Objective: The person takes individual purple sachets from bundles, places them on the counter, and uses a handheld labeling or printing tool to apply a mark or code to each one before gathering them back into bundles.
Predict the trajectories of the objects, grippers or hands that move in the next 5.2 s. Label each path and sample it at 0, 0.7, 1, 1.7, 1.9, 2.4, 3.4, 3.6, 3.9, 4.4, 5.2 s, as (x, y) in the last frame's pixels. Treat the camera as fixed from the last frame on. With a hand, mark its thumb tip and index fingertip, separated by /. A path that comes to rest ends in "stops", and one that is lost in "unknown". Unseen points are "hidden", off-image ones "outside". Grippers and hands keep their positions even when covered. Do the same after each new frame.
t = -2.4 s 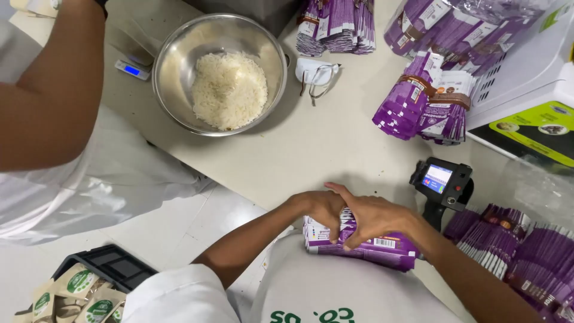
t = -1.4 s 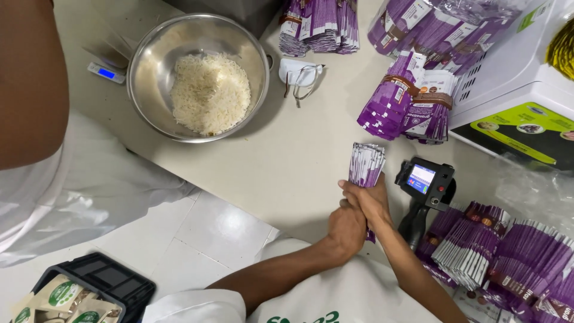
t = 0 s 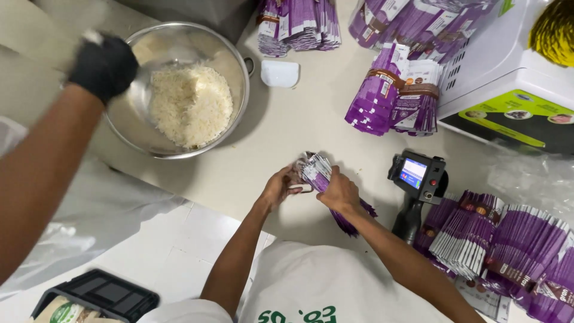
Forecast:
bundle of purple sachets: (336, 193) (331, 191) (329, 197) (335, 203) (369, 151) outside outside stops
brown wrapper band: (300, 175) (297, 178) (308, 176) (338, 195) (368, 145) outside outside outside outside outside hidden
stack of purple sachets: (417, 97) (417, 97) (417, 97) (417, 97) (417, 97) (411, 82) (334, 155) (330, 175) (329, 165) (288, 168) (274, 147)
brown wrapper band: (419, 90) (419, 90) (419, 90) (419, 90) (419, 90) (415, 67) (338, 146) (330, 131) (339, 114) (316, 119) (329, 92)
left hand: (292, 165)/(299, 168) (297, 160)/(296, 162) (306, 178)/(305, 185) (340, 189)/(329, 186) (350, 138)/(336, 141) outside (367, 142)/(322, 125) (342, 124)/(298, 118) (348, 133)/(327, 135) (300, 172)/(296, 146) (285, 154)/(263, 137)
right hand: (320, 195)/(332, 172) (326, 191)/(323, 172) (310, 202)/(320, 176) (321, 206)/(341, 188) (347, 157)/(368, 147) (413, 71)/(429, 57) (330, 166)/(338, 158) (320, 182)/(330, 171) (321, 171)/(326, 162) (332, 122)/(334, 118) (276, 172)/(271, 156)

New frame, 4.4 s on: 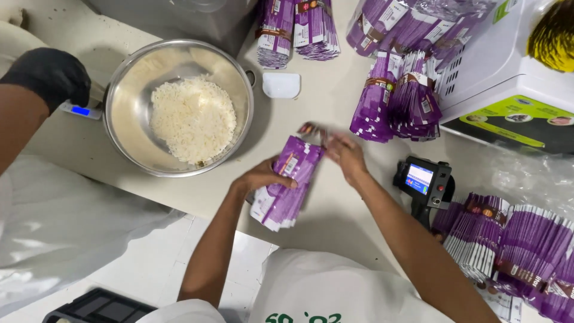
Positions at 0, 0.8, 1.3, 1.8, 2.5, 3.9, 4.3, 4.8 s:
handheld inkjet printer: (424, 187) (424, 187) (424, 187) (424, 187) (424, 187) (461, 197) (467, 218) (412, 211)
stack of purple sachets: (287, 182) (273, 160) (293, 182) (341, 206) (325, 186) (380, 219) (386, 221) (377, 223)
brown wrapper band: (313, 132) (324, 106) stops
left hand: (300, 190)/(295, 163) (283, 169)/(261, 153) (302, 200)/(293, 169) (354, 224)/(341, 181) (326, 206)/(321, 168) (376, 242)/(383, 204) (367, 221)/(367, 203) (362, 221)/(360, 206)
right hand: (330, 137)/(331, 133) (276, 188)/(270, 172) (342, 203)/(340, 190) (353, 218)/(373, 206) (368, 224)/(383, 218) (435, 216)/(435, 215) (439, 242)/(445, 242) (398, 236)/(402, 244)

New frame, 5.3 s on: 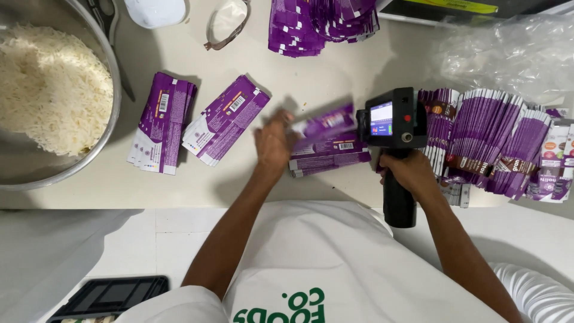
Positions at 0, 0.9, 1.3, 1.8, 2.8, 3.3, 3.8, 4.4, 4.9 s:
handheld inkjet printer: (393, 130) (371, 133) (386, 130) (357, 137) (379, 131) (394, 128) (373, 135) (365, 138) (351, 140)
pile of purple sachets: (321, 124) (297, 103) stops
left hand: (295, 137)/(289, 125) (311, 142)/(307, 126) (305, 142)/(303, 138) (313, 154)/(308, 144) (303, 136)/(298, 126) (298, 138)/(295, 135) (314, 152)/(309, 147) stops
right hand: (379, 162)/(383, 166) (358, 167)/(365, 169) (369, 162)/(374, 169) (347, 167)/(353, 172) (365, 165)/(372, 169) (380, 160)/(382, 165) (365, 166)/(369, 168) (358, 171)/(364, 175) (345, 170)/(353, 173)

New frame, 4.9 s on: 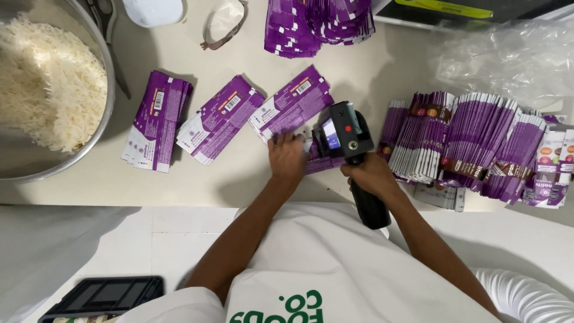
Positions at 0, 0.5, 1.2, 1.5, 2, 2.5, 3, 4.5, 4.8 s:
handheld inkjet printer: (345, 140) (362, 135) (348, 140) (378, 131) (354, 135) (345, 140) (366, 133) (352, 142) (374, 131)
left hand: (309, 155)/(303, 145) (308, 151)/(299, 138) (306, 154)/(302, 146) (304, 151)/(300, 141) (304, 145)/(302, 137) (306, 155)/(302, 147) (302, 135)/(298, 127) (307, 152)/(303, 144) (295, 130)/(289, 115)
right hand: (339, 170)/(347, 174) (352, 169)/(358, 172) (343, 170)/(348, 173) (363, 165)/(371, 168) (347, 165)/(352, 169) (338, 172)/(346, 175) (352, 163)/(361, 169) (343, 172)/(353, 177) (360, 165)/(365, 168)

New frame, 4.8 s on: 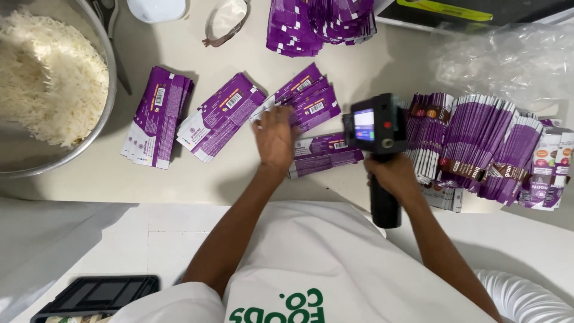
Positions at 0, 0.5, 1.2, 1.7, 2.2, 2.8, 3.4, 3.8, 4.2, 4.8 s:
handheld inkjet printer: (377, 133) (390, 135) (412, 134) (351, 145) (385, 138) (388, 136) (387, 135) (350, 145) (359, 143) (356, 141)
pile of purple sachets: (300, 100) (300, 100) (318, 80) (313, 75) stops
single purple sachet: hidden hidden hidden hidden hidden (313, 123) (299, 110) hidden hidden hidden
single purple sachet: hidden hidden hidden hidden hidden hidden (315, 129) (297, 113) hidden hidden
left hand: (298, 130)/(293, 114) (296, 142)/(294, 130) (322, 76)/(328, 59) (310, 158)/(304, 147) (291, 132)/(285, 114) (293, 138)/(285, 122) (292, 139)/(289, 126) (305, 158)/(300, 149) (315, 152)/(296, 139) (302, 149)/(294, 134)
right hand: (362, 166)/(367, 169) (377, 166)/(380, 169) (381, 164)/(396, 163) (346, 175)/(354, 181) (371, 166)/(374, 173) (375, 167)/(379, 170) (373, 164)/(378, 171) (345, 174)/(354, 173) stops

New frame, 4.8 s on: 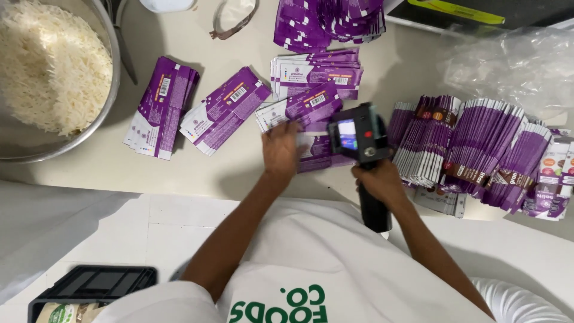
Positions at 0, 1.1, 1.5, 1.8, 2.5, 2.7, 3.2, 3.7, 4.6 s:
handheld inkjet printer: (360, 142) (391, 138) (374, 144) (352, 146) (363, 144) (392, 140) (367, 144) (350, 149) (354, 149)
left hand: (304, 149)/(298, 132) (305, 151)/(305, 140) (298, 132)/(294, 121) (307, 156)/(303, 145) (308, 151)/(307, 142) (295, 126)/(293, 112) (305, 156)/(305, 145) (309, 153)/(308, 140) (304, 155)/(301, 143)
right hand: (350, 172)/(358, 175) (375, 167)/(379, 172) (362, 174)/(368, 176) (345, 175)/(352, 180) (354, 172)/(359, 178) (372, 171)/(375, 177) (355, 174)/(363, 178) (341, 176)/(349, 180) (346, 178)/(353, 182)

